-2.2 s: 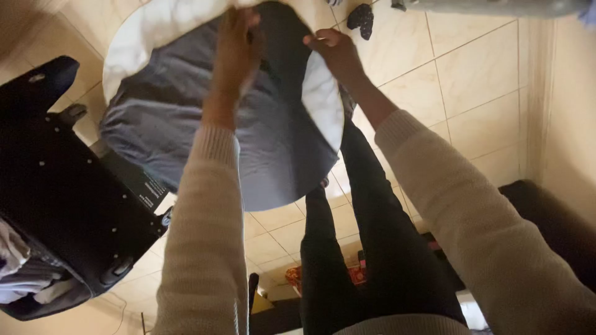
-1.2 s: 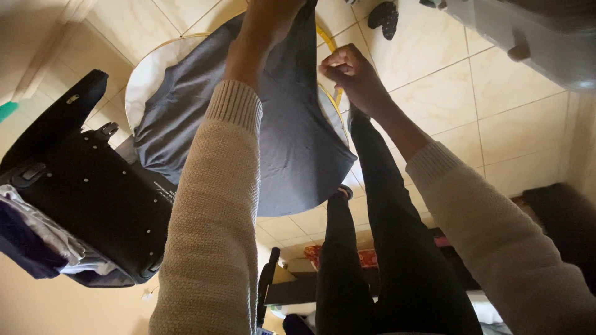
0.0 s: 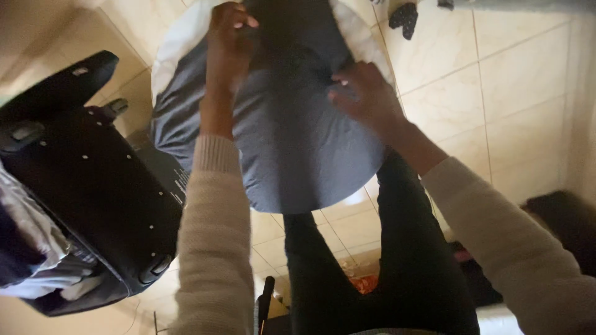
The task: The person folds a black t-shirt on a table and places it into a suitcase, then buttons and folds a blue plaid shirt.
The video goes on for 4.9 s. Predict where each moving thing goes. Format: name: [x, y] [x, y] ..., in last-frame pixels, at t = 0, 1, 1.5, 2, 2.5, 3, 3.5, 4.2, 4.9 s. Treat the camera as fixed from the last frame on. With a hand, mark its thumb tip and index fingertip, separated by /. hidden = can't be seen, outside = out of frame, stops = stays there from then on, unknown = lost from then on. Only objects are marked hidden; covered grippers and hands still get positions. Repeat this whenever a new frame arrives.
black t-shirt: [275, 112] [272, 142] [272, 138] [309, 120] [282, 122] [302, 128] [332, 138] [351, 157] [321, 158]
left hand: [242, 33]/[249, 25] [189, 167]/[188, 152] [195, 165]/[179, 151] [208, 107]/[206, 107] [159, 104]/[158, 105] [177, 87]/[179, 90] [286, 205]/[273, 193] [298, 210]/[290, 204] [341, 198]/[332, 197]
right hand: [332, 91]/[338, 76] [204, 148]/[213, 130] [218, 140]/[234, 121] [255, 195]/[272, 195] [252, 185]/[263, 192] [259, 184]/[266, 175] [283, 181]/[288, 178] [293, 160]/[299, 156] [284, 164]/[290, 156]

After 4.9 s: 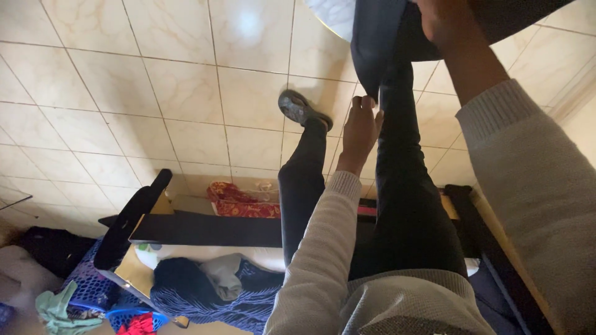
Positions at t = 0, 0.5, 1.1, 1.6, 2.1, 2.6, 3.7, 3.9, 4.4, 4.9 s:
black t-shirt: [410, 28] [436, 23] outside outside outside outside [423, 47] [422, 51] [434, 65] [424, 46]
left hand: [379, 108]/[369, 102] [323, 110]/[322, 106] outside outside outside/[466, 6] outside/[467, 8] [329, 100]/[311, 68] [345, 107]/[344, 85] [374, 129]/[367, 119] [364, 136]/[350, 117]
right hand: outside [368, 68]/[380, 71] [582, 17]/outside [532, 56]/[525, 59] [496, 75]/[501, 52] [469, 116]/[478, 104] [470, 108]/[477, 77] [468, 111]/[468, 95] [477, 131]/[488, 114] [484, 133]/[501, 111]

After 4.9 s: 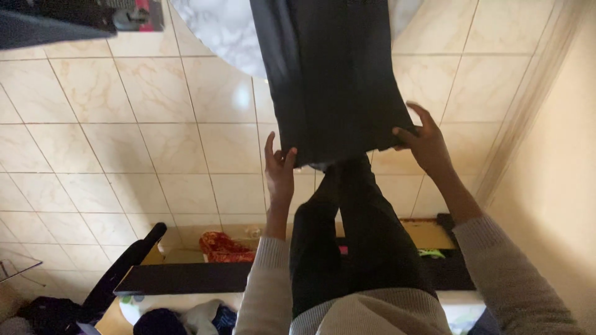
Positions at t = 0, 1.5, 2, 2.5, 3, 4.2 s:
black t-shirt: [331, 74] outside outside [324, 46] [315, 46] [330, 34]

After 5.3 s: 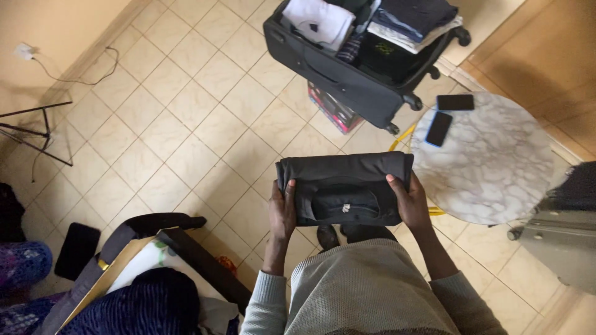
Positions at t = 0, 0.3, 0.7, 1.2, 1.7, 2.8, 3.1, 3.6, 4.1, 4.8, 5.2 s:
black t-shirt: [345, 190] [325, 157] [312, 97] [335, 27] outside outside stops
smartphone in blue case: [439, 128] [439, 128] [439, 128] [439, 128] [439, 128] [439, 128] [470, 107] [462, 121] [469, 124] [478, 111] [471, 116]
left hand: [291, 180]/[291, 184] [269, 141]/[273, 152] [264, 67]/[263, 78] outside outside [454, 9]/[453, 14] [494, 75]/[488, 77] [480, 91]/[477, 89] [498, 69]/[492, 72] outside outside
right hand: [391, 178]/[391, 171] [362, 128]/[362, 126] [349, 57]/[348, 52] outside outside [455, 95]/[468, 94] [475, 99]/[497, 101] [493, 100]/[482, 100] [509, 100]/[490, 96] [516, 67]/[518, 68] outside

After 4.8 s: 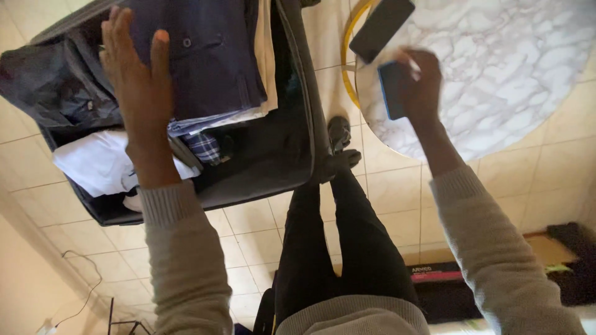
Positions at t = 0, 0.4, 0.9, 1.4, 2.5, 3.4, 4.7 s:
smartphone in blue case: [396, 89] [386, 104] stops
left hand: [166, 37]/[133, 12] [199, 57]/[167, 32] [202, 48]/[169, 25] [348, 197]/[346, 185] outside outside outside
right hand: [396, 59]/[398, 53] [193, 67]/[198, 39] [211, 66]/[209, 37] [403, 182]/[403, 173] outside outside outside

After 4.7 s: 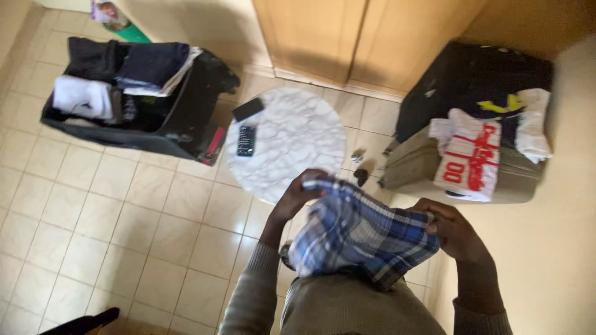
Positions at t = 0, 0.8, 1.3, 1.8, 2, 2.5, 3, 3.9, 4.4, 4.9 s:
blue plaid shirt: [363, 233] [256, 200] [272, 151] [291, 129] [291, 129] [293, 134] [293, 143] [290, 120] [268, 95] [271, 106]
left hand: [326, 194]/[328, 167] [195, 210]/[195, 196] [228, 146]/[226, 133] [254, 164]/[258, 157] [256, 167]/[258, 163] [262, 149]/[259, 151] [262, 151]/[255, 151] [283, 138]/[284, 138] [265, 117]/[268, 122] [252, 119]/[254, 115]
right hand: [430, 227]/[416, 218] [302, 198]/[300, 192] [311, 143]/[313, 138] [319, 166]/[317, 157] [317, 173]/[317, 167] [310, 148]/[321, 148] [315, 153]/[323, 153] [289, 142]/[291, 146] [273, 121]/[280, 121] [301, 120]/[305, 117]

